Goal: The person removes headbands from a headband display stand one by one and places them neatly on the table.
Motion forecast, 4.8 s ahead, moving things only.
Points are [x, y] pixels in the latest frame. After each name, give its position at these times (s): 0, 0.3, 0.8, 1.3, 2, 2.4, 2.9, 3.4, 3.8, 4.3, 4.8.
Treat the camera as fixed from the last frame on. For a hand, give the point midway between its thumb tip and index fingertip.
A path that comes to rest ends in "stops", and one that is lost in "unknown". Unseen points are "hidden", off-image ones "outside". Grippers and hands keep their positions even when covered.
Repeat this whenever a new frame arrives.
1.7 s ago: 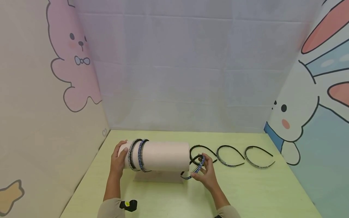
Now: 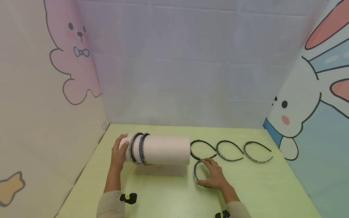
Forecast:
right hand: [197, 170] [195, 171] [195, 172] [195, 171] [196, 161] [197, 153] [192, 142] [183, 136] [174, 132] [161, 131] [151, 131]

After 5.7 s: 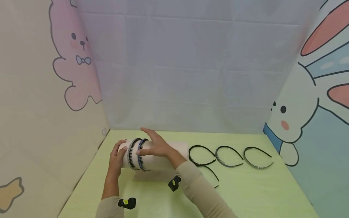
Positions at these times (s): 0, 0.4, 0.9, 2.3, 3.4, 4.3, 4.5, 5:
black toothed headband with dark blue decoration: [141, 154] [140, 154] [141, 154] [148, 155] [158, 155] [163, 155] [166, 155] [171, 155]
right hand: [137, 139] [135, 145] [137, 149] [144, 151] [153, 150] [159, 152] [161, 152] [166, 152]

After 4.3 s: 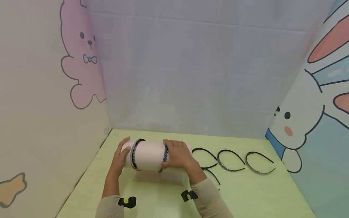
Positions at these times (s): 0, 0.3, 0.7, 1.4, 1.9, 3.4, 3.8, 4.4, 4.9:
black toothed headband with dark blue decoration: [165, 156] [167, 156] [172, 156] [178, 155] [180, 155] [188, 156] [189, 156] [195, 159] [199, 167]
right hand: [161, 153] [163, 153] [168, 153] [174, 152] [176, 152] [185, 150] [186, 151] [193, 154] [201, 160]

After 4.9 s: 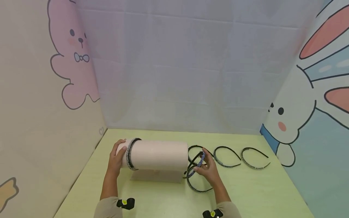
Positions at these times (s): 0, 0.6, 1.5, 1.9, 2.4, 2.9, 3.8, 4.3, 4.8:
black toothed headband with dark blue decoration: [197, 165] [207, 167] [221, 169] [222, 170] [226, 173] [229, 175] [229, 179] stops
right hand: [198, 158] [209, 159] [221, 161] [221, 162] [223, 165] [223, 168] [227, 176] stops

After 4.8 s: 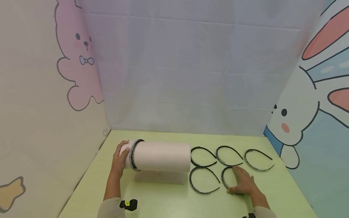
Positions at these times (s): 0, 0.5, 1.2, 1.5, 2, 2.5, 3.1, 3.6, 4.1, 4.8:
right hand: [230, 179] [227, 173] [209, 164] [202, 163] [198, 155] [189, 150] [181, 146] [171, 143] [157, 141] [144, 140]

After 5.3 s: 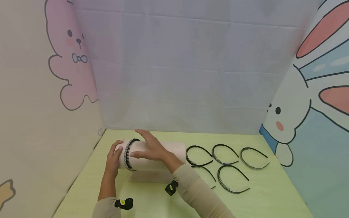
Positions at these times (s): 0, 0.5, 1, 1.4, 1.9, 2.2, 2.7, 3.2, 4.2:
black toothed headband with silver decoration: [128, 154] [128, 154] [128, 154] [129, 154] [130, 154] [132, 155] [137, 155] [141, 154] [147, 155]
right hand: [132, 142] [126, 144] [125, 149] [125, 151] [127, 150] [129, 151] [133, 150] [137, 149] [143, 150]

